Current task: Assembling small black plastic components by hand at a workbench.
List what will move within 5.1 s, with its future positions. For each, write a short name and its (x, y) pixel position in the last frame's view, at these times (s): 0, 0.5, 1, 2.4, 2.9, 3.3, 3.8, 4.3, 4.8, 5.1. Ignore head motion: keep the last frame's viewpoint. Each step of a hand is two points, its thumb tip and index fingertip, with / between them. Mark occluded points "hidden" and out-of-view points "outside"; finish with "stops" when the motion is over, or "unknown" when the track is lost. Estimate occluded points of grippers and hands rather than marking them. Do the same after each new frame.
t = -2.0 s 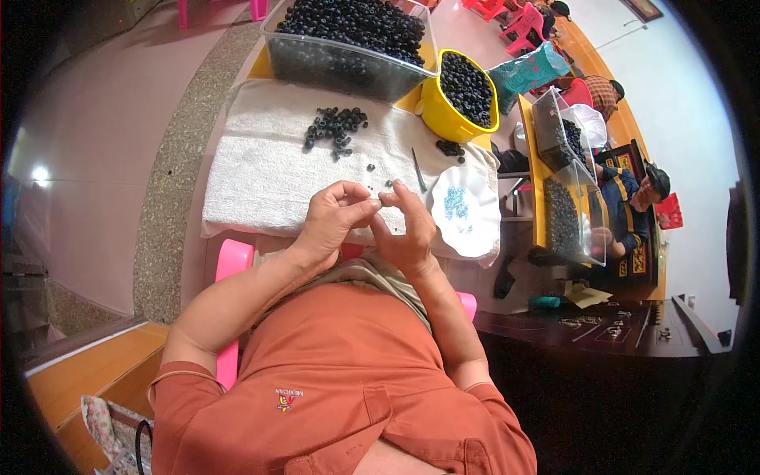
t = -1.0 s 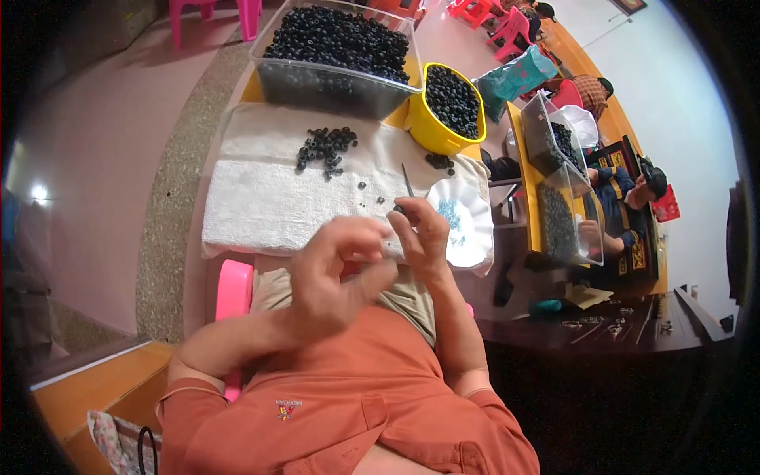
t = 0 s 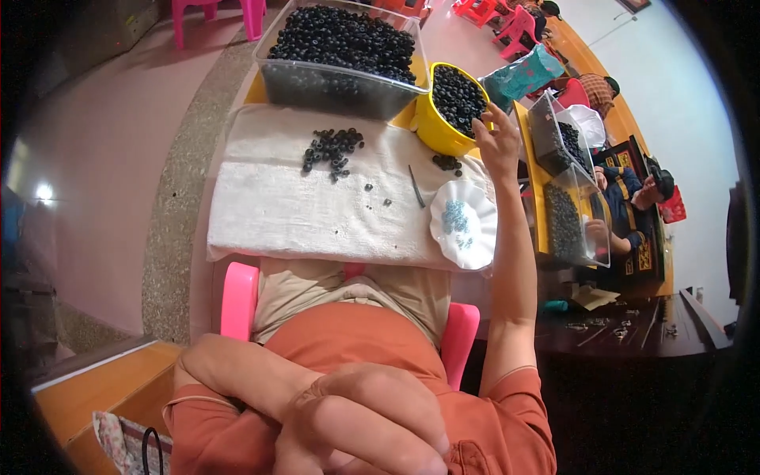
round black plastic component: hidden hidden hidden hidden (366, 165) (376, 169) (382, 197) (383, 202) stops
left hand: outside outside (493, 452)/(485, 446) (474, 375)/(464, 377) (474, 335)/(462, 332) (414, 216)/(404, 217) (380, 196)/(375, 191) (382, 205)/(378, 200) stops
right hand: (474, 122)/(485, 105) (403, 162)/(403, 152) (374, 150)/(360, 132) (363, 163)/(361, 152) (362, 172)/(365, 162) (374, 177)/(378, 166) (379, 210)/(380, 200) (388, 213)/(383, 202) (386, 217)/(388, 201) (387, 216)/(396, 195)

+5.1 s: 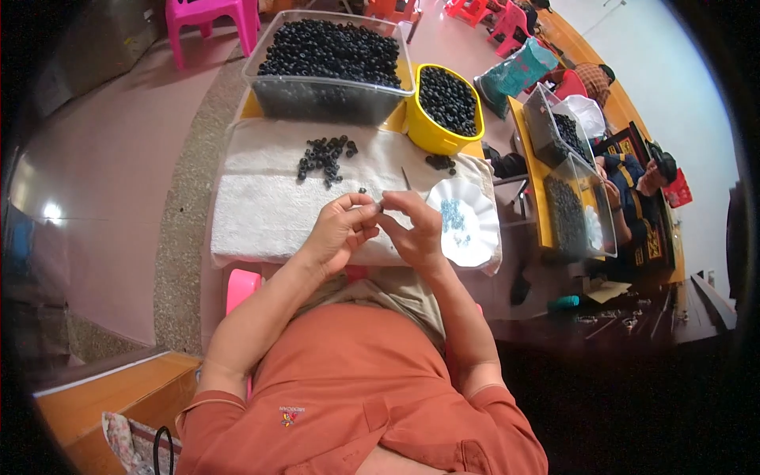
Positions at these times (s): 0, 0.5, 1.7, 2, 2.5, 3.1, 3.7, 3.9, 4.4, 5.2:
round black plastic component: (380, 205) (378, 212) (385, 219) (386, 220) (388, 223) (396, 233) (401, 234) (402, 235) (402, 234) (391, 221)
tiny light blue piece: hidden hidden hidden (469, 214) (472, 210) (418, 229) (402, 229) (404, 230) hidden hidden
left hand: (372, 205)/(370, 203) (372, 209)/(371, 205) (380, 215)/(378, 212) (381, 218)/(379, 214) (382, 220)/(379, 218) (390, 228)/(388, 227) (396, 235)/(396, 230) (397, 237)/(398, 231) (395, 234)/(397, 230) (381, 214)/(383, 212)
right hand: (381, 218)/(387, 196) (396, 222)/(401, 208) (469, 224)/(468, 219) (476, 222)/(473, 214) (475, 216)/(472, 212) (421, 234)/(416, 231) (408, 228)/(402, 234) (409, 229)/(404, 234) (407, 234)/(403, 235) (404, 219)/(397, 221)

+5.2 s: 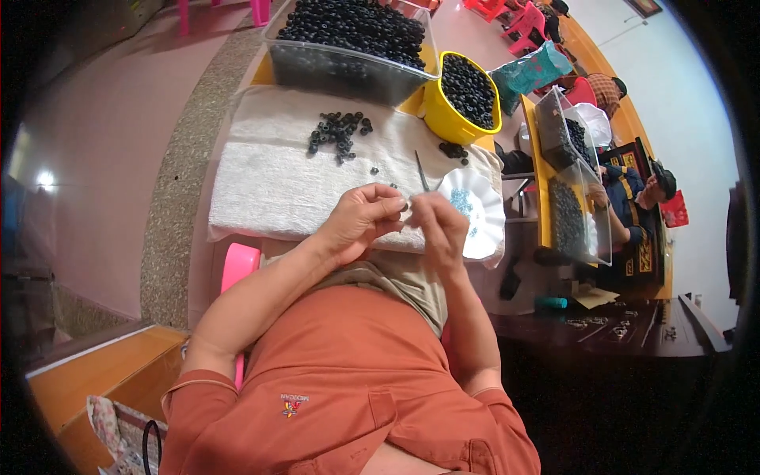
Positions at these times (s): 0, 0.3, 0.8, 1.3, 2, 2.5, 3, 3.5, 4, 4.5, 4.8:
round black plastic component: (405, 205) (411, 209) (411, 208) (407, 203) (395, 189) (395, 192) (399, 195) (399, 197) (391, 186) stops
small dark plastic insert: (350, 156) (350, 156) (353, 158) (370, 168) (402, 187) (400, 192) (400, 195) hidden hidden hidden hidden
left hand: (396, 198)/(397, 196) (402, 201)/(402, 199) (404, 204)/(403, 198) (399, 196)/(399, 194) (387, 184)/(386, 182) (390, 191)/(389, 188) (395, 196)/(394, 192) (398, 200)/(393, 196) (387, 187)/(381, 185) stops
right hand: (419, 205)/(411, 206) (376, 170)/(376, 160) (360, 164)/(360, 156) (383, 156)/(380, 151) (413, 178)/(408, 173) (410, 187)/(404, 183) (409, 188)/(404, 190) (410, 191)/(401, 195) (397, 188)/(391, 186) (383, 194)/(391, 174) (385, 197)/(391, 182)

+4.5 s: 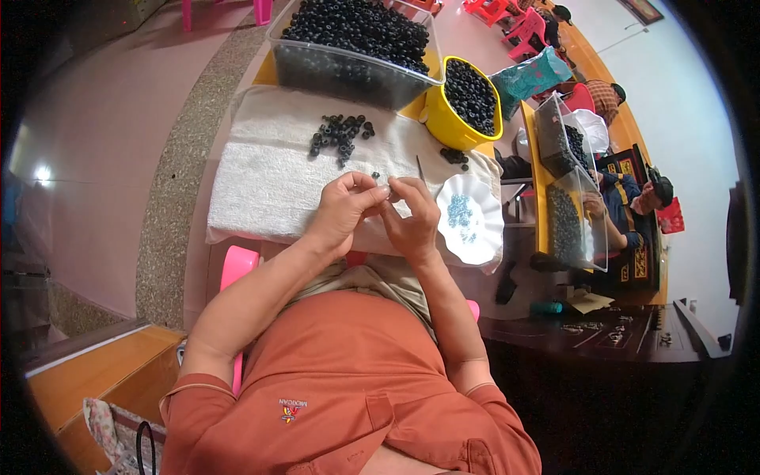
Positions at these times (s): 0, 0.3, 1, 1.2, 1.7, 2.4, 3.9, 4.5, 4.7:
left hand: (382, 190)/(376, 188) (385, 192)/(377, 189) (384, 189)/(382, 189) (380, 187)/(377, 188) (382, 189)/(380, 189) (381, 189)/(379, 186) (365, 175)/(362, 174) (362, 173)/(358, 173) (358, 171)/(355, 169)
right hand: (384, 199)/(393, 179) (385, 202)/(392, 186) (387, 198)/(397, 179) (426, 165)/(431, 153) (445, 112)/(444, 100) (359, 153)/(356, 142) (351, 164)/(353, 150) (357, 162)/(360, 149) (367, 166)/(372, 154)

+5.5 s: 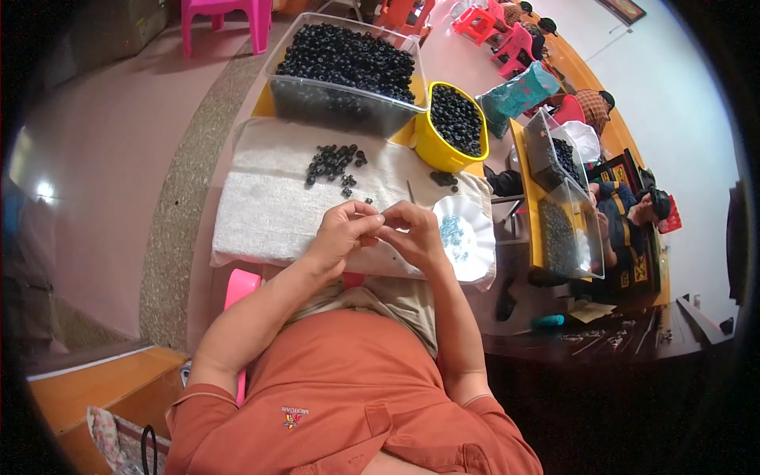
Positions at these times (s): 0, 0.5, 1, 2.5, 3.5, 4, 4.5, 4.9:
round black plastic component: (382, 221) (387, 228) (382, 225) (390, 240) (400, 249) (402, 254) stops
tiny light blue piece: hidden hidden hidden (471, 229) (419, 244) (406, 250) stops
left hand: (378, 218)/(376, 216) (382, 224)/(380, 224) (375, 222)/(376, 222) (385, 234)/(385, 233) (395, 243)/(398, 241) (399, 245)/(403, 248) stops
right hand: (378, 230)/(385, 220) (382, 239)/(391, 231) (378, 236)/(387, 229) (474, 237)/(473, 229) (421, 250)/(421, 243) (408, 259)/(409, 251) (406, 261)/(406, 251) (408, 252)/(403, 249)

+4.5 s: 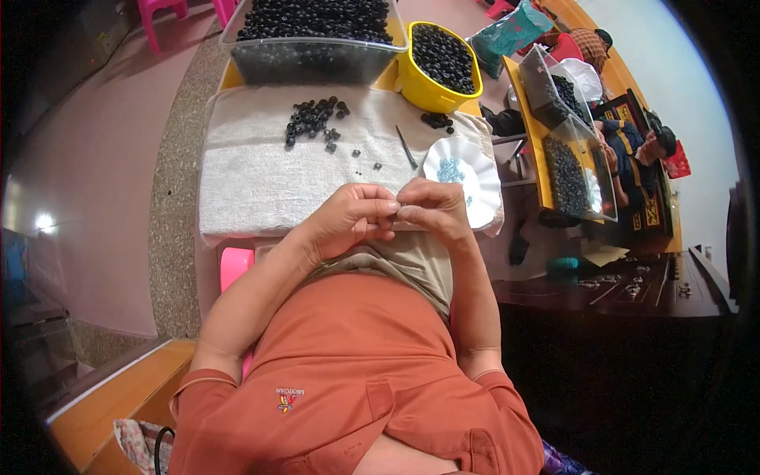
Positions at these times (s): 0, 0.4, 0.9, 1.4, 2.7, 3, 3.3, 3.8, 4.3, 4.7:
round black plastic component: (397, 210) (398, 206) (398, 202) (393, 198) (350, 150) (350, 150) (354, 152) (360, 158) stops
small dark plastic insert: (356, 153) (356, 153) (356, 153) (356, 153) hidden (360, 153) (371, 147) (379, 146) (379, 158) (376, 164)
left hand: (393, 203)/(396, 206) (392, 197)/(396, 200) (393, 199)/(393, 197) (391, 197)/(388, 194) (338, 147)/(338, 143) (338, 148)/(337, 145) (343, 149)/(341, 147) (350, 156)/(349, 153) stops
right hand: (403, 213)/(401, 203) (403, 204)/(398, 201) (402, 204)/(400, 202) (399, 201)/(394, 199) (360, 159)/(360, 157) (366, 159)/(365, 153) (373, 153)/(371, 148) (386, 151)/(377, 142) (386, 160)/(384, 152) (381, 168)/(383, 159)

